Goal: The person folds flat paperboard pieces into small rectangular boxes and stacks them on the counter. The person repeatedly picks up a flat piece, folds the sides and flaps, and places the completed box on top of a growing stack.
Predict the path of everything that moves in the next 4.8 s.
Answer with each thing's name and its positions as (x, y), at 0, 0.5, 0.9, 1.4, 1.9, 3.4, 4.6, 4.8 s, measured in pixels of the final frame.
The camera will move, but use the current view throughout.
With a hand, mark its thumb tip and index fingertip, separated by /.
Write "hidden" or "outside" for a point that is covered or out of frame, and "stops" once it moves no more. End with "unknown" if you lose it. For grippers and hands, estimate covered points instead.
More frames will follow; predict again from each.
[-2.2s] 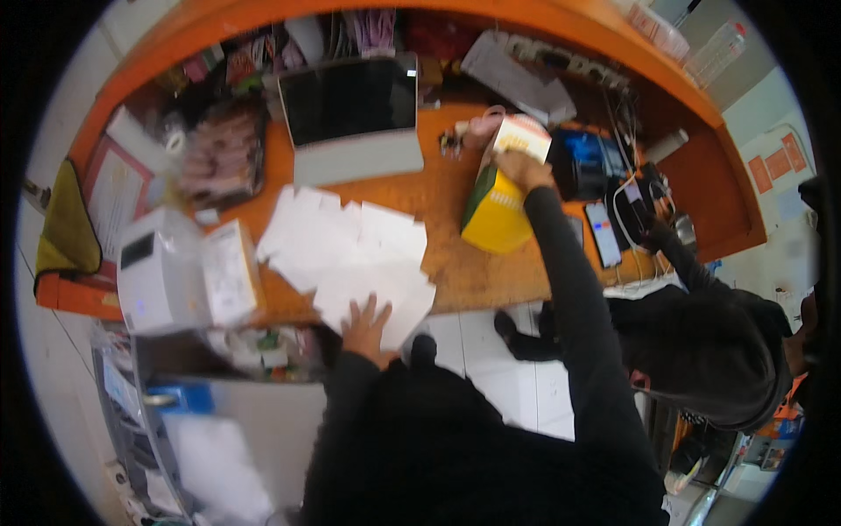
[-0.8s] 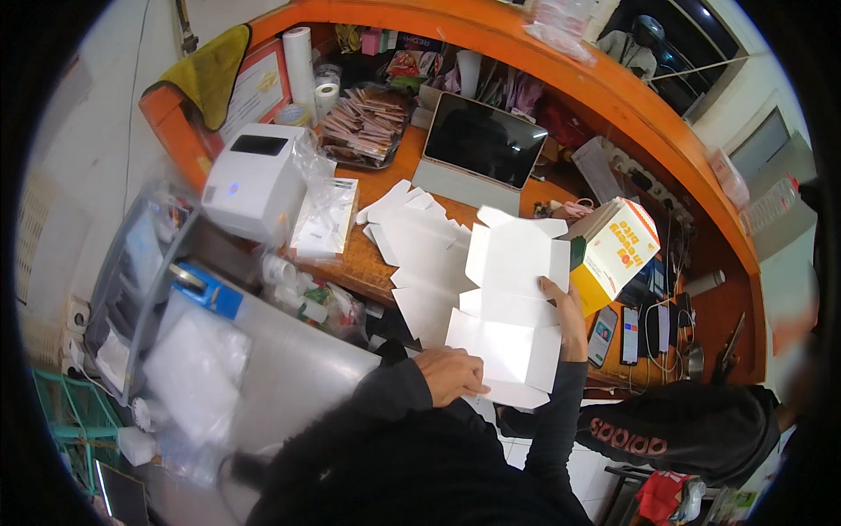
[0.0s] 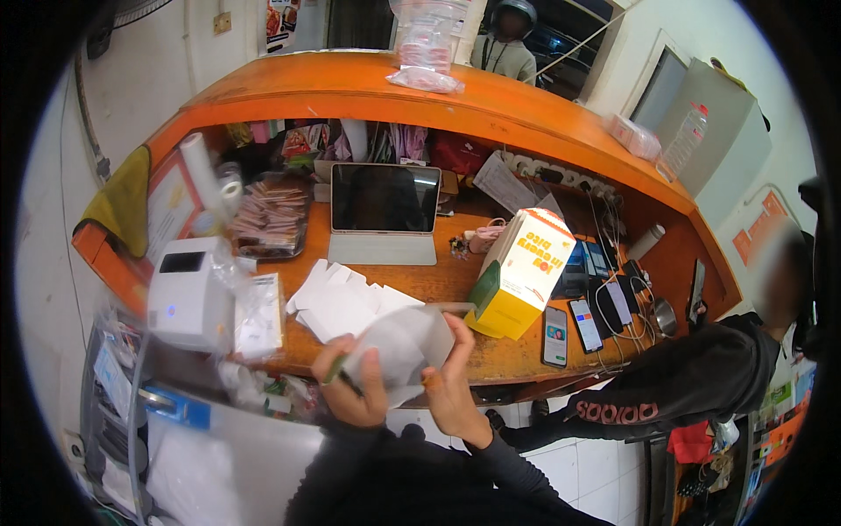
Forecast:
printed paperboard food box (white, yellow, green, orange): (398, 348) (390, 388) (375, 425) (347, 397) (357, 385) (403, 350) (413, 362) (423, 363)
flat food box in clear plastic bag: (259, 313) (259, 313) (259, 313) (253, 298) (326, 85) (401, 13) hidden hidden
left hand: (369, 358)/(343, 339) (345, 414)/(355, 393) (336, 435)/(343, 416) (305, 405)/(300, 375) (317, 388)/(310, 360) (378, 368)/(372, 370) (383, 369)/(374, 378) (393, 378)/(380, 383)
right hand: (428, 369)/(447, 318) (367, 300)/(360, 308) (273, 320)/(270, 283) (247, 272)/(255, 281) (349, 36)/(339, 37) (405, 351)/(413, 332) (400, 383)/(412, 352) (410, 380)/(421, 353)

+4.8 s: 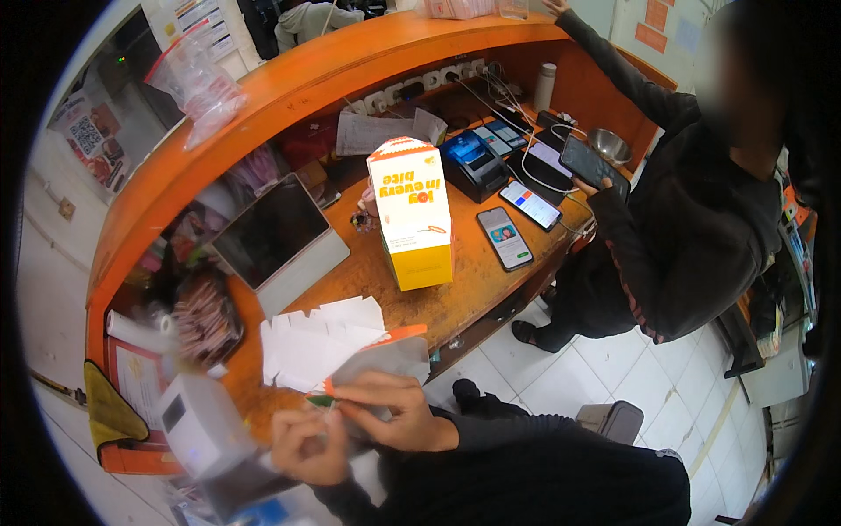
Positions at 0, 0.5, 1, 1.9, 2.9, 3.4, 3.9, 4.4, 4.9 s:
printed paperboard food box (white, yellow, green, orange): (374, 364) (368, 364) (379, 346) (378, 348) (404, 346) (400, 361) (387, 371) (393, 362) (392, 362)
left hand: (334, 413)/(325, 424) (341, 410)/(334, 417) (370, 406)/(362, 408) (376, 403)/(364, 398) (391, 410)/(380, 403) (364, 400)/(356, 400) (347, 403)/(344, 415) (373, 406)/(362, 411) (392, 409)/(377, 410)
right hand: (347, 406)/(330, 383) (348, 403)/(339, 380) (369, 376)/(368, 363) (377, 372)/(375, 353) (394, 379)/(393, 370) (374, 399)/(364, 374) (363, 411)/(345, 385) (386, 394)/(372, 380) (391, 384)/(387, 372)

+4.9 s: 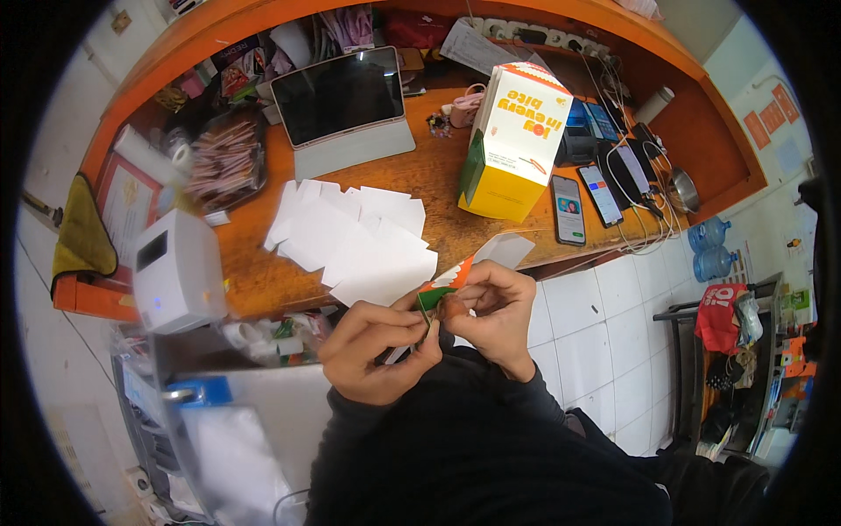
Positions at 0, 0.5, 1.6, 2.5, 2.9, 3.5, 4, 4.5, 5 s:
printed paperboard food box (white, yellow, green, orange): (457, 276) (465, 275) (464, 283) (431, 309) (412, 306) (390, 293) (449, 250) (432, 246) (472, 257)
left hand: (434, 329)/(423, 324) (420, 335)/(411, 334) (395, 294)/(389, 270) (429, 332)/(424, 309) (413, 320)/(411, 300) (391, 309)/(379, 289) (434, 322)/(409, 281) (407, 327)/(398, 311) (425, 320)/(438, 286)
right hand: (439, 300)/(442, 284) (432, 311)/(442, 296) (408, 326)/(411, 273) (467, 317)/(451, 300) (456, 343)/(454, 328) (425, 328)/(440, 303) (473, 297)/(492, 233) (471, 288)/(491, 242) (452, 308)/(459, 265)

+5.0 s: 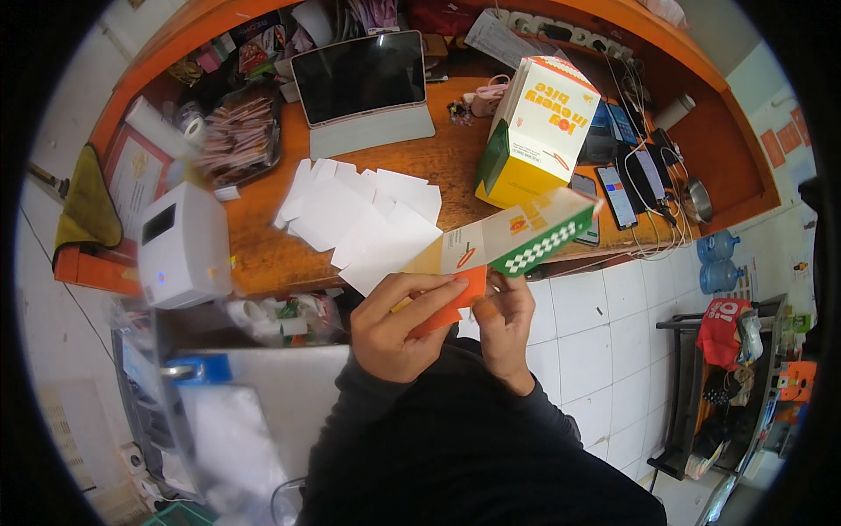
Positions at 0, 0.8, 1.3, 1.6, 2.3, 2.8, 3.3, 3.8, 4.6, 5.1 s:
printed paperboard food box (white, yellow, green, orange): (493, 247) (539, 293) (473, 341) (428, 335) (364, 290) (371, 298) (368, 287) (366, 291) (458, 287) (474, 281)
left hand: (440, 309)/(457, 274) (447, 297)/(444, 282) (421, 292)/(403, 280) (384, 289)/(361, 278) (424, 294)/(406, 264) (430, 321)/(430, 284) (441, 315)/(410, 258) (421, 284)/(404, 259) (468, 319)/(461, 258) (446, 293)/(463, 267)
right hand: (468, 298)/(478, 255) (459, 304)/(473, 254) (432, 316)/(444, 274) (491, 260)/(515, 235) (464, 293)/(468, 279) (460, 309)/(467, 295) (448, 317)/(455, 303) (449, 319)/(427, 267) (507, 281)/(492, 260) (461, 314)/(494, 262)

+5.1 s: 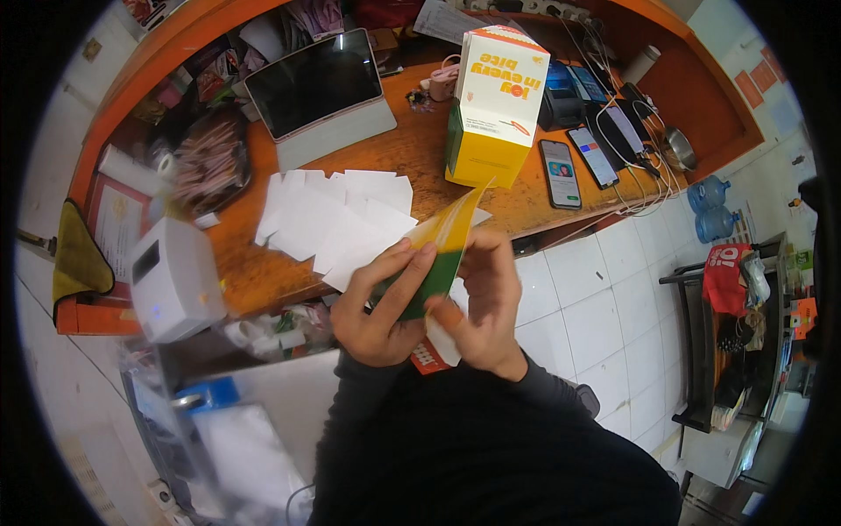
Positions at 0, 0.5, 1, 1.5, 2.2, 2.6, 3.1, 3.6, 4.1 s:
printed paperboard food box (white, yellow, green, orange): (436, 263) (459, 268) (476, 250) (438, 239) (448, 230) (425, 278) (381, 254) (420, 229) (501, 111)
left hand: (415, 279)/(423, 250) (411, 277)/(405, 266) (372, 293)/(369, 275) (331, 251)/(327, 258) (384, 278)/(366, 254) (375, 275)/(367, 275) (385, 284)/(374, 267) (437, 303)/(441, 281) (414, 285)/(414, 253)
right hand: (426, 298)/(452, 240) (428, 292)/(427, 276) (418, 303)/(412, 257) (400, 301)/(391, 264) (439, 274)/(431, 258) (437, 280)/(443, 253) (416, 306)/(408, 280) (494, 249)/(465, 218) (493, 202)/(477, 141)

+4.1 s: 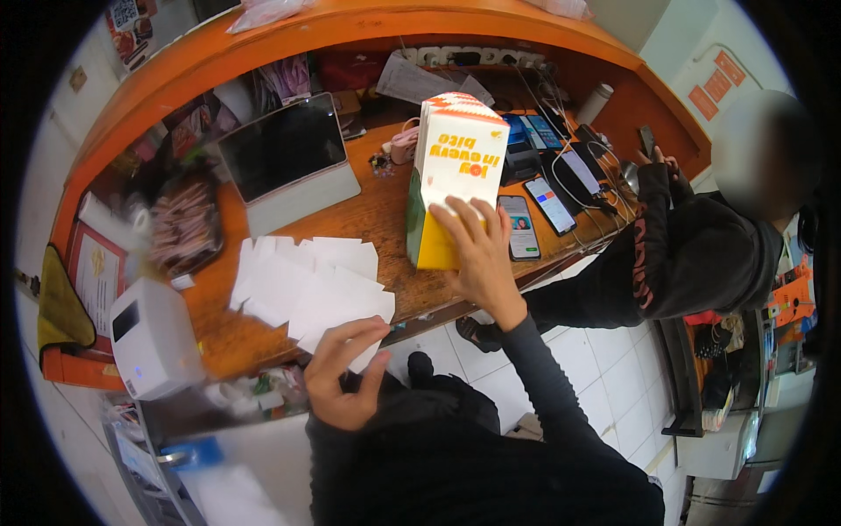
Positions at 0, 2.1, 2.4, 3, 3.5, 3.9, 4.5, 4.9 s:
printed paperboard food box (white, yellow, green, orange): (335, 300) (371, 320) (364, 291) (401, 313) (414, 332) (404, 346) (401, 343) (384, 322)
left hand: (385, 354)/(382, 327) (413, 398)/(424, 378) (316, 342)/(255, 302) (361, 357)/(369, 327) (377, 367)/(362, 379) (374, 375)/(357, 384) (356, 366)/(351, 371) (363, 358)/(342, 347)
right hand: (454, 266)/(436, 212) (419, 255)/(401, 242) (422, 277)/(414, 248) (396, 353)/(392, 326) (390, 350)/(394, 339) (382, 370)/(378, 352) (368, 373)/(359, 355) (373, 364)/(354, 336)

